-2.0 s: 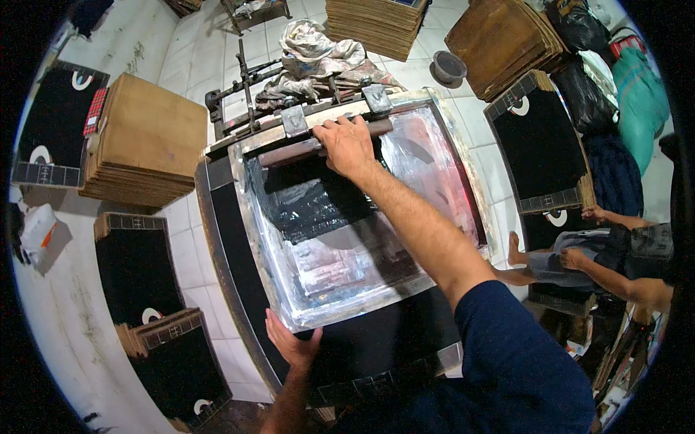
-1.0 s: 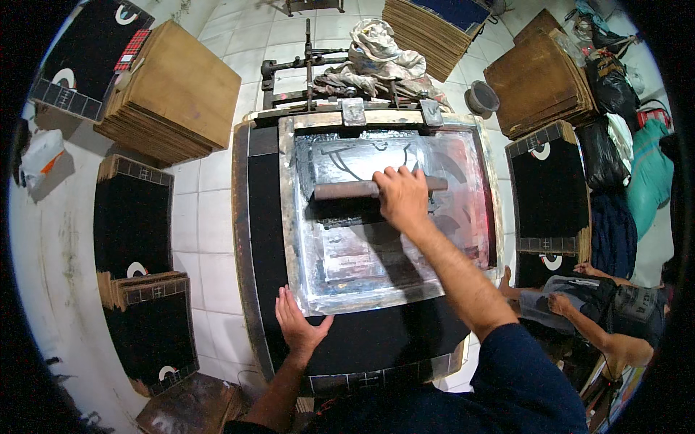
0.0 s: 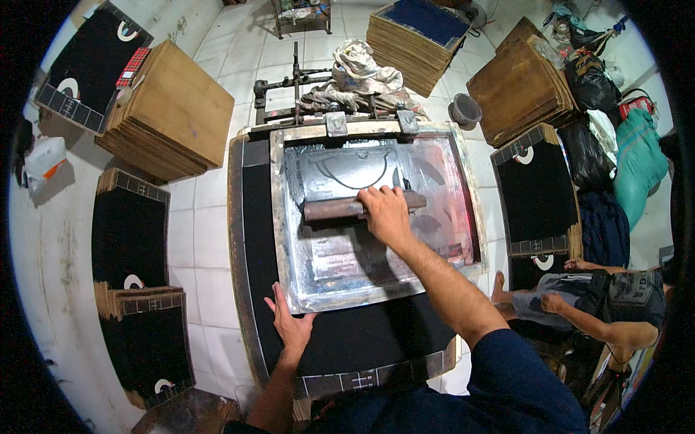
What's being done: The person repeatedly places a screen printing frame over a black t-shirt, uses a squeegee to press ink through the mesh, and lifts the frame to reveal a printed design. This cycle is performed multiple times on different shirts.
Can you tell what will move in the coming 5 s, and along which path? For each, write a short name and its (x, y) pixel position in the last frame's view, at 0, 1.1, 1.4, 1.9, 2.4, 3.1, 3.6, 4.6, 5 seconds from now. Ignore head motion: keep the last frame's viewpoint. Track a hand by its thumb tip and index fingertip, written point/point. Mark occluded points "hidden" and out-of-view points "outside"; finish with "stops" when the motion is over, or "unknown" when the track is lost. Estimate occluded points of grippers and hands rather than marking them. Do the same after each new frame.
wooden squeegee: (364, 206) (347, 143) (356, 70) stops
screen printing frame: (372, 217) (372, 216) (382, 219) (396, 110) (404, 61) (402, 55) (424, 67) (430, 63) (422, 59)
board with black t-shirt: hidden hidden hidden hidden (281, 320) (219, 366) (295, 417) (370, 289) (352, 293)
left hand: (318, 310)/(274, 283) (321, 310)/(268, 284) (314, 311)/(254, 276) (262, 339)/(250, 340) (305, 379)/(296, 372) (216, 371)/(214, 373) outside/(394, 431) (273, 363)/(273, 367) (284, 376)/(260, 370)
right hand: (368, 211)/(364, 200) (360, 155)/(367, 131) (377, 282)/(392, 261) (451, 50)/(465, 71) outside/(473, 7) outside outside/(428, 1) outside outside

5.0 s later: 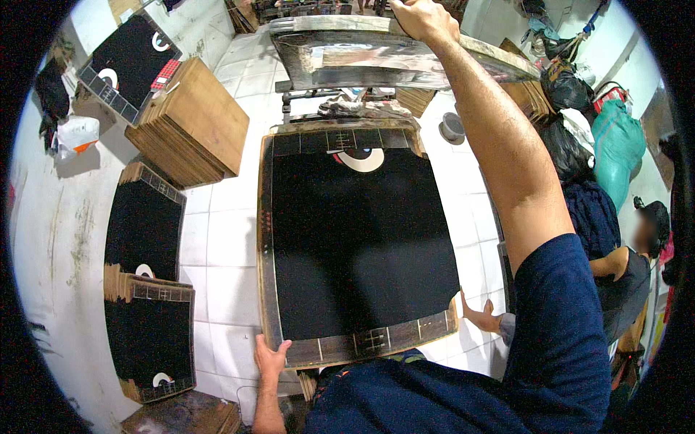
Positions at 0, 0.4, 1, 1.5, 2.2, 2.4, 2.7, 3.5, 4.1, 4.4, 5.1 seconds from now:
wooden squeegee: (358, 75) (358, 75) (358, 75) (358, 75) (365, 161) (366, 161) (367, 165) (359, 134) (363, 154) (356, 130) (370, 167)
screen printing frame: (396, 54) (387, 50) (404, 106) (379, 184) (371, 183) (372, 185) (371, 184) (371, 182) (371, 183) (368, 184) (376, 183)
left hand: (288, 341)/(264, 337) (287, 336)/(262, 331) (289, 249)/(268, 236) (306, 260)/(296, 266) (333, 271)/(301, 244) (334, 271)/(301, 245) (333, 273)/(301, 247) (331, 277)/(300, 249) (332, 276)/(300, 249) (332, 277)/(300, 249) (330, 268)/(294, 241)
right hand: (395, 4)/(412, 13) outside/(414, 3) (402, 69)/(406, 74) (375, 171)/(383, 145) (368, 174)/(365, 158) (366, 179)/(367, 164) (368, 182)/(367, 168) (365, 146)/(358, 140) (369, 168)/(362, 158) (357, 146)/(356, 135) (371, 181)/(366, 175)

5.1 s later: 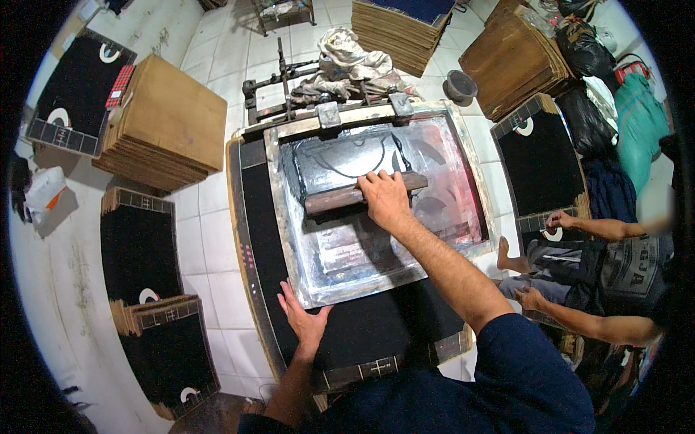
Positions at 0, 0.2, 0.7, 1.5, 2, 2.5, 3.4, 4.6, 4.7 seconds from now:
wooden squeegee: (365, 194) (365, 192) (363, 183) (365, 192) (387, 250) outside hidden outside outside
screen printing frame: (377, 204) (379, 206) (376, 205) (379, 202) (395, 204) (390, 29) (366, 13) (381, 33) (387, 30)
board with black t-shirt: hidden hidden hidden hidden hidden hidden (253, 299) (310, 277) (309, 274)
left hand: (331, 301)/(285, 281) (329, 302)/(284, 281) (325, 306)/(282, 286) (326, 304)/(284, 281) (303, 296)/(238, 273) (290, 353)/(292, 352) (261, 383)/(254, 382) (264, 396)/(272, 396) (264, 397)/(274, 395)
right hand: (370, 194)/(364, 186) (367, 188)/(361, 180) (366, 188)/(360, 168) (373, 191)/(362, 181) (415, 241)/(410, 227) outside outside outside outside

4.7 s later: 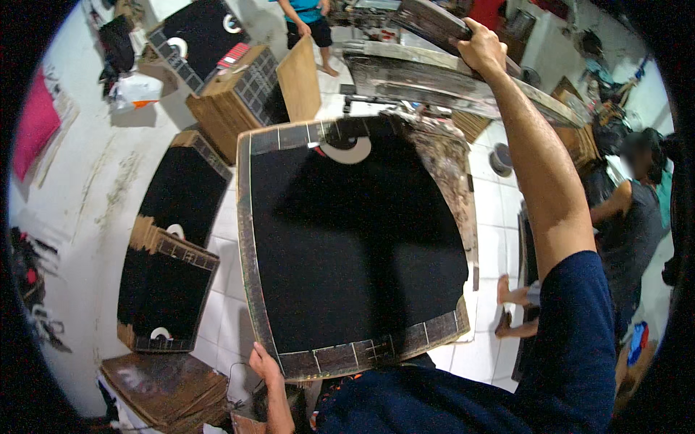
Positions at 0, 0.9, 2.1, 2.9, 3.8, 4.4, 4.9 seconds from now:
wooden squeegee: (447, 29) hidden (427, 198) (410, 147) (413, 169) (413, 187) (414, 181)
screen printing frame: (454, 81) (432, 68) (431, 183) (415, 203) stops
board with black t-shirt: (350, 244) (389, 251) (390, 258) stops
left hand: (256, 340)/(264, 346) (300, 329)/(279, 321) (323, 214)/(344, 219) (361, 273)/(335, 240) (359, 272)/(334, 238) (357, 265)/(330, 232) (351, 267)/(331, 235)
right hand: (455, 39)/(461, 19) (454, 19)/(463, 8) (436, 201)/(431, 188) (410, 155)/(410, 145) (415, 174)/(413, 163) (415, 189)/(414, 180) (416, 184)/(416, 169)

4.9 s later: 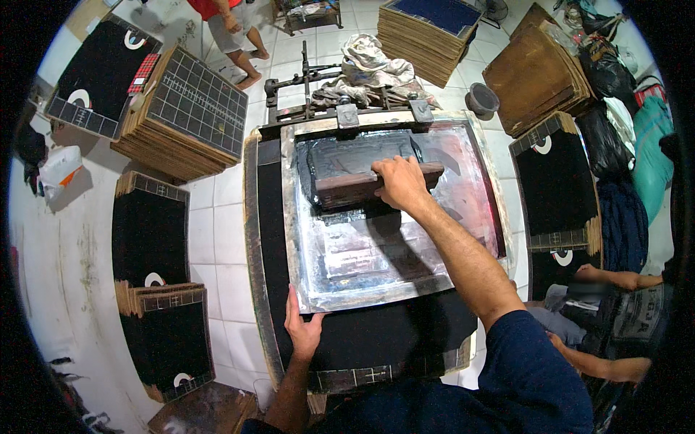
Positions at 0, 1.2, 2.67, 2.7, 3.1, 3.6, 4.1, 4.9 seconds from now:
wooden squeegee: (378, 186) (404, 197) outside outside outside outside outside hidden
screen printing frame: (391, 212) (411, 217) (376, 25) (377, 25) (411, 42) (414, 63) (402, 47) (360, 58)
board with black t-shirt: hidden hidden (259, 296) (253, 298) (236, 423) (321, 312) (335, 275) (365, 277)
left hand: (324, 308)/(289, 284) (295, 290)/(239, 252) (252, 372)/(251, 369) (243, 368)/(241, 365) (190, 410)/(182, 406) (432, 393)/(420, 373) (257, 386)/(271, 387) (289, 367)/(267, 363)
right hand: (381, 188)/(377, 169) (432, 229)/(434, 200) outside outside outside outside outside outside

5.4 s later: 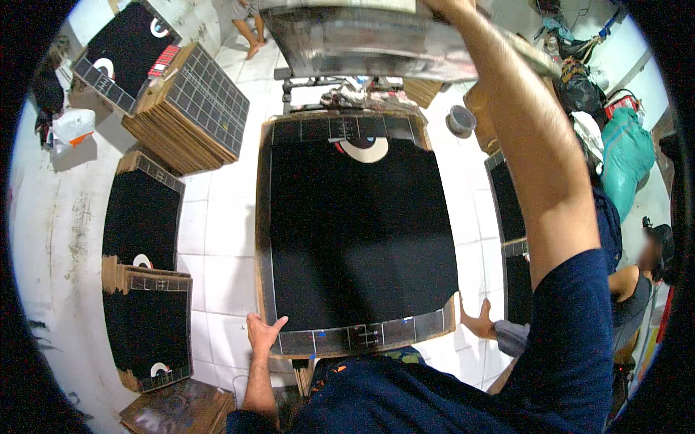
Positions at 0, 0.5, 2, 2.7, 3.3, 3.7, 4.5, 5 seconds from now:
wooden squeegee: hidden (393, 177) (360, 132) (371, 173) (374, 159) (379, 158) (364, 128) (388, 200)
screen printing frame: (380, 41) (398, 167) (374, 192) (379, 189) (379, 189) (378, 189) (378, 185) (387, 181)
board with black t-shirt: (356, 233) (359, 265) stops
left hand: (285, 318)/(255, 314) (271, 219)/(298, 218) (331, 274)/(295, 245) (330, 266)/(294, 238) (330, 269)/(294, 239) (329, 274)/(293, 246) (330, 272)/(293, 243) (328, 261)/(292, 228)
right hand: outside (404, 186)/(399, 164) (365, 134)/(361, 126) (374, 176)/(373, 165) (375, 164)/(373, 148) (383, 163)/(381, 149) (366, 134)/(365, 122) (400, 207)/(394, 193)

